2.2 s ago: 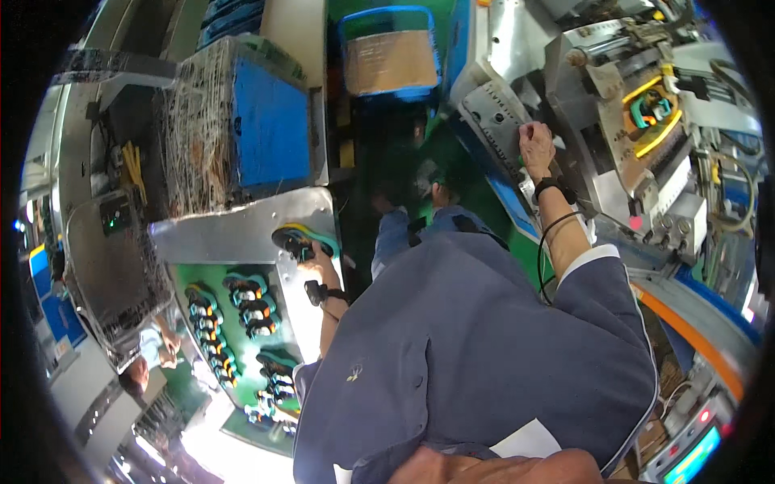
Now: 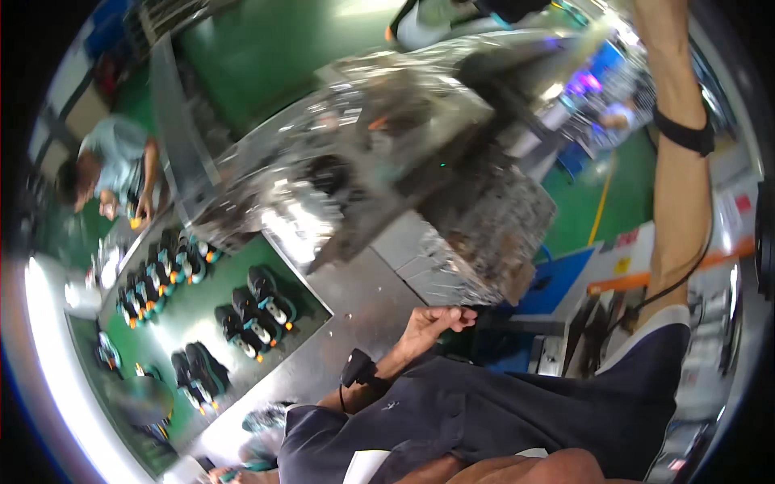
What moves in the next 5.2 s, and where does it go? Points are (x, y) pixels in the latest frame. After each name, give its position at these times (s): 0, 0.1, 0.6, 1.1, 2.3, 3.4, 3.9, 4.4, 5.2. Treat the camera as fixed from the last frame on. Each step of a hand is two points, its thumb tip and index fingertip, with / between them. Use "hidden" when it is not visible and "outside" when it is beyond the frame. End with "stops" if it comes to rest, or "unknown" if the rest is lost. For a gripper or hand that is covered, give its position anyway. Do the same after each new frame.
black and teal sneaker: (466, 17) (601, 123) (621, 360) (598, 446) (612, 397) hidden hidden hidden hidden
black and teal sneaker: hidden hidden hidden (626, 414) (609, 353) (328, 321) (273, 291) (274, 280) hidden
black and teal sneaker: hidden hidden hidden hidden hidden hidden outside (455, 65) (599, 333)
left hand: (455, 313)/(467, 314) (487, 300)/(510, 306) (615, 351)/(618, 352) (614, 412)/(611, 400) (585, 354)/(581, 342) (324, 321)/(318, 320) (299, 301)/(277, 303) (301, 292)/(277, 295) (600, 321)/(607, 340)

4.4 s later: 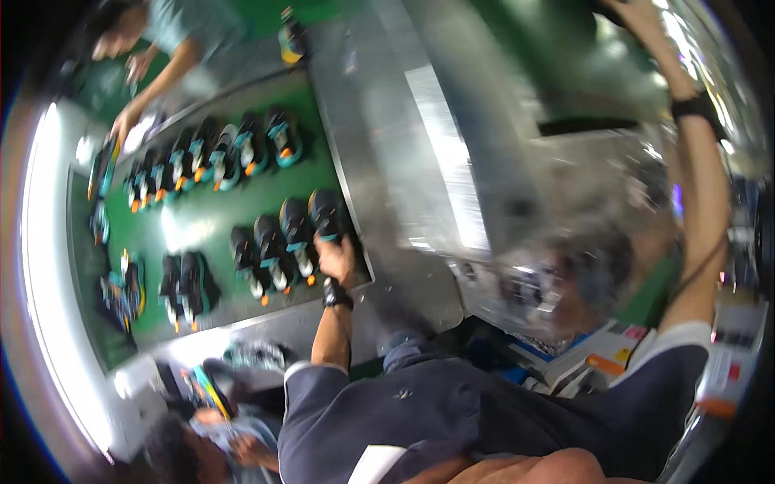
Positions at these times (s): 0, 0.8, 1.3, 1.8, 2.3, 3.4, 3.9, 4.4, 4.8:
black and teal sneaker: (325, 217) hidden hidden hidden hidden (315, 233) stops
black and teal sneaker: (638, 130) (598, 406) outside outside (558, 466) (563, 464) hidden hidden hidden
black and teal sneaker: hidden hidden outside (562, 458) (584, 460) (494, 400) (378, 254) (293, 125) (290, 136)
black and teal sneaker: hidden hidden hidden hidden hidden (744, 208) (744, 208) outside (626, 9)
left hand: (345, 239)/(318, 231) (611, 400)/(602, 416) outside/(559, 473) (548, 458)/(560, 447) (572, 444)/(571, 438) (472, 388)/(467, 384) (367, 252)/(365, 248) (306, 143)/(285, 131) (371, 243)/(374, 239)
right hand: outside (651, 413)/(654, 402) outside outside (561, 466)/(555, 471) (537, 404)/(542, 401) (713, 230)/(720, 213) outside (641, 16)/(642, 2)

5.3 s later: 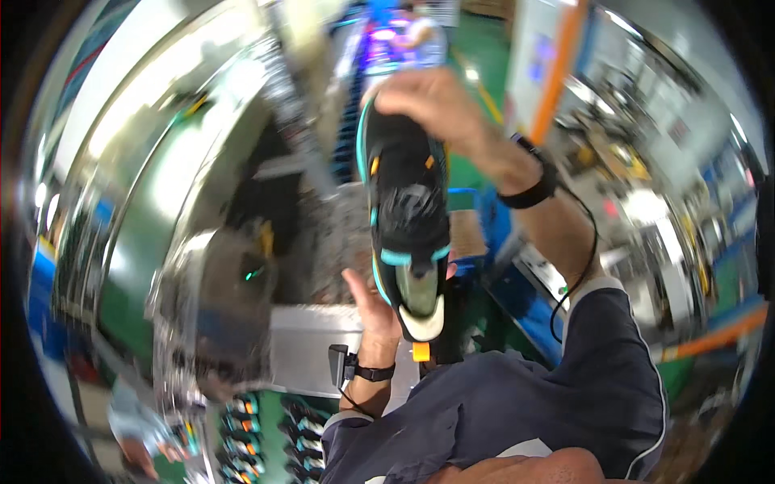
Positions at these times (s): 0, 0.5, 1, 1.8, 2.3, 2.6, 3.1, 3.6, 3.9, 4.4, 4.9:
black and teal sneaker: (406, 212) (627, 248) (673, 306) (639, 224) (637, 217) (637, 217) hidden hidden hidden hidden hidden
black and teal sneaker: hidden hidden (652, 233) (605, 230) (522, 260) (526, 291) (407, 369) (265, 391) (237, 395) hidden hidden
black and teal sneaker: hidden hidden hidden hidden hidden hidden (228, 99) (228, 99) (121, 208) (122, 245) (431, 249)
left hand: (347, 268)/(413, 230) (619, 263)/(603, 238) (649, 242)/(634, 225) (597, 224)/(588, 223) (531, 275)/(524, 273) (524, 300)/(518, 301) (404, 382)/(409, 378) (262, 394)/(271, 396) (245, 394)/(242, 400) (352, 363)/(355, 363) (360, 264)/(441, 244)
right hand: (380, 104)/(371, 104) (621, 267)/(629, 249) (677, 314)/(685, 312) (643, 215)/(650, 220) (609, 227)/(611, 224) (547, 275)/(547, 273) (504, 187)/(502, 181) (160, 159)/(155, 145) (119, 203)/(115, 186) (109, 236)/(100, 216) (450, 248)/(412, 239)

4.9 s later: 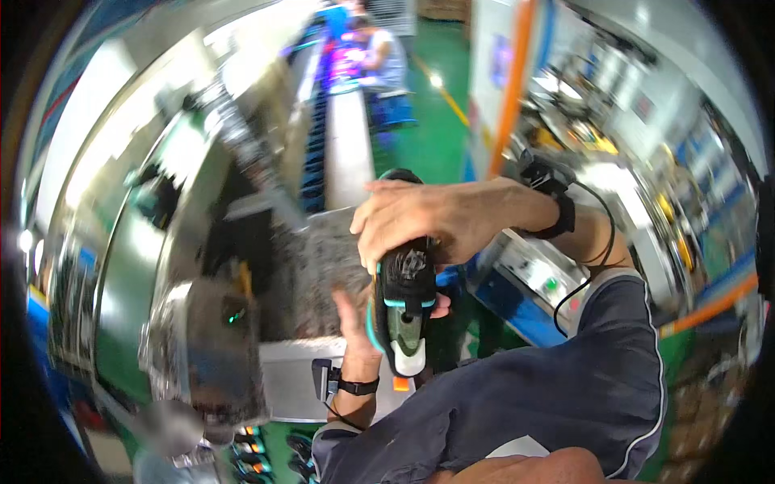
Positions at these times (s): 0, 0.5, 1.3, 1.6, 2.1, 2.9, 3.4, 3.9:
black and teal sneaker: hidden (672, 223) (623, 205) (620, 198) (541, 227) (397, 410) (305, 446) (295, 445)
black and teal sneaker: (403, 276) (613, 242) (678, 263) (634, 206) (620, 192) (627, 209) hidden hidden
black and teal sneaker: hidden hidden hidden hidden hidden hidden (144, 231) (160, 220)
left hand: (335, 296)/(415, 266) (607, 247)/(597, 235) (616, 215)/(609, 209) (600, 218)/(595, 217) (508, 272)/(497, 268) (401, 410)/(399, 410) (326, 429)/(318, 442) (323, 432)/(314, 448)
right hand: (421, 273)/(380, 270) (622, 261)/(621, 242) (680, 268)/(686, 267) (640, 204)/(644, 209) (605, 204)/(613, 199) (500, 215)/(498, 208) unknown

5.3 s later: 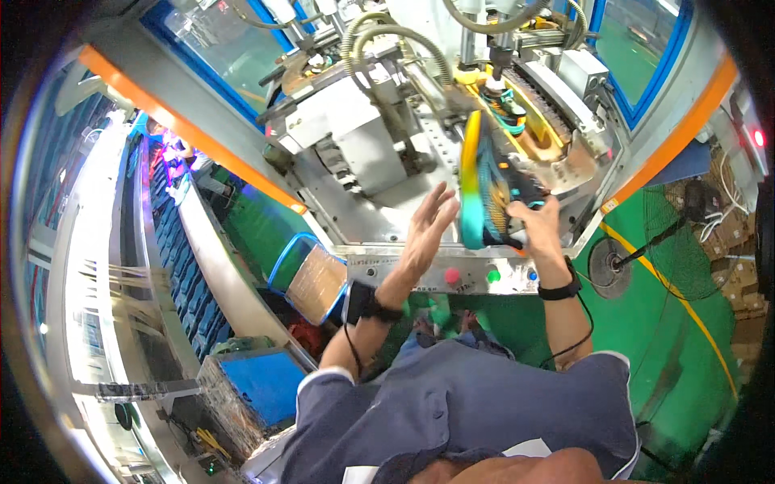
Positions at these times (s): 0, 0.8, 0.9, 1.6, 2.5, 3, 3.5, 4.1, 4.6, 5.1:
black and teal sneaker: (503, 106) (409, 137) (399, 145) (324, 326) (341, 477) (339, 483) stops
black and teal sneaker: hidden hidden hidden hidden hidden hidden hidden hidden (490, 110) (445, 107)
black and teal sneaker: (496, 184) (481, 102) (476, 103) (412, 124) hidden hidden hidden hidden hidden hidden
black and teal sneaker: hidden hidden hidden hidden hidden hidden hidden (217, 398) (465, 195) (553, 149)
left hand: (451, 202)/(443, 184) (415, 158)/(420, 158) (403, 175)/(408, 172) (345, 344)/(343, 337) (347, 478)/(354, 479) (344, 472)/(354, 478) (334, 473)/outside (245, 393)/(251, 358) (448, 215)/(425, 185) (466, 123)/(438, 116)
right hand: (509, 207)/(519, 178) (495, 88)/(511, 81) (478, 89)/(495, 81) (389, 217)/(382, 210) (142, 400)/(136, 401) unknown

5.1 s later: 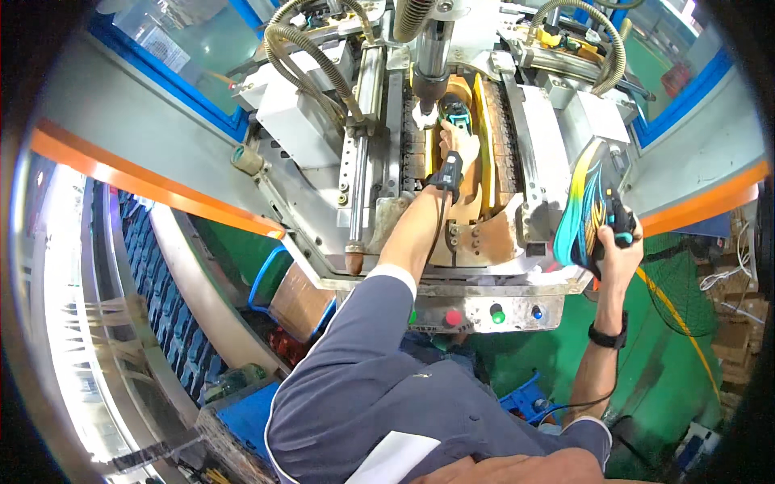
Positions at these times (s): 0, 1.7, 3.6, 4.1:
black and teal sneaker: (457, 119) (340, 472) hidden hidden
black and teal sneaker: (593, 208) (427, 170) hidden hidden
black and teal sneaker: hidden hidden outside (240, 433)
left hand: (477, 136)/(443, 123) (355, 456)/(359, 448) outside (241, 449)/(243, 421)
right hand: (605, 227)/(623, 210) (350, 273)/(346, 267) unknown

